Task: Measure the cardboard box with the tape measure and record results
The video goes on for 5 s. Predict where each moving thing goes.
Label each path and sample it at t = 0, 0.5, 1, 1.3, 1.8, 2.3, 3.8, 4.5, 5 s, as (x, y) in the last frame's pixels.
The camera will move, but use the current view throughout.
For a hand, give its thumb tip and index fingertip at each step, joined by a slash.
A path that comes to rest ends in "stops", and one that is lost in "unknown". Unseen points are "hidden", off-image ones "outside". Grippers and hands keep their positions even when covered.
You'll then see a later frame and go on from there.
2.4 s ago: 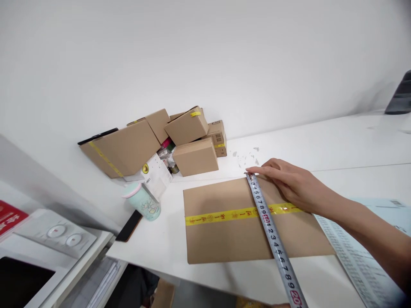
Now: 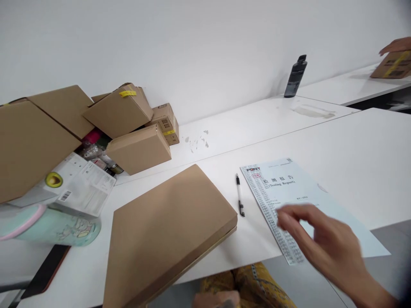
yellow tape measure: hidden (159, 227) (156, 206) stops
black and clear pen: (240, 195) (238, 195) (304, 176) (300, 180) (302, 174) (300, 176) (299, 174) stops
right hand: (278, 218)/(272, 216) (237, 189)/(230, 190) (283, 164)/(281, 175) (268, 175)/(268, 179) (271, 179)/(282, 187) stops

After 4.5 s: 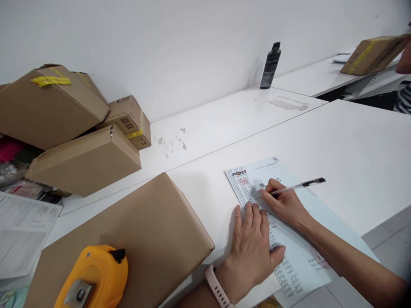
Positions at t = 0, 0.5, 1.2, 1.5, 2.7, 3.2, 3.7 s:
yellow tape measure: (94, 279) (94, 279) (94, 279) (94, 279) (94, 279) outside hidden
black and clear pen: (293, 187) (294, 187) (293, 186) (294, 187) (263, 225) (263, 225) hidden
right hand: (260, 191)/(271, 198) (261, 190)/(272, 198) (262, 190)/(272, 197) (261, 190)/(273, 197) (270, 184)/(263, 171) unknown

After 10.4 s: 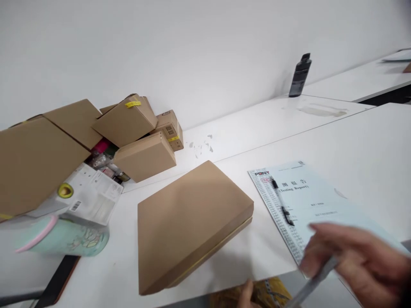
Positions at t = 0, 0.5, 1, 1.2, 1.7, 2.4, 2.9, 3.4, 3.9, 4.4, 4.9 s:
yellow tape measure: (308, 289) (211, 235) (161, 207) (157, 207) stops
black and clear pen: (281, 199) (282, 202) (314, 182) (333, 179) (323, 182) (322, 187) stops
right hand: (323, 256)/(306, 221) (275, 185)/(283, 185) (300, 182)/(293, 174) (303, 174)/(305, 190) (285, 183)/(288, 188) (283, 188)/(293, 196) (282, 189)/(293, 196) (284, 188)/(294, 196) stops

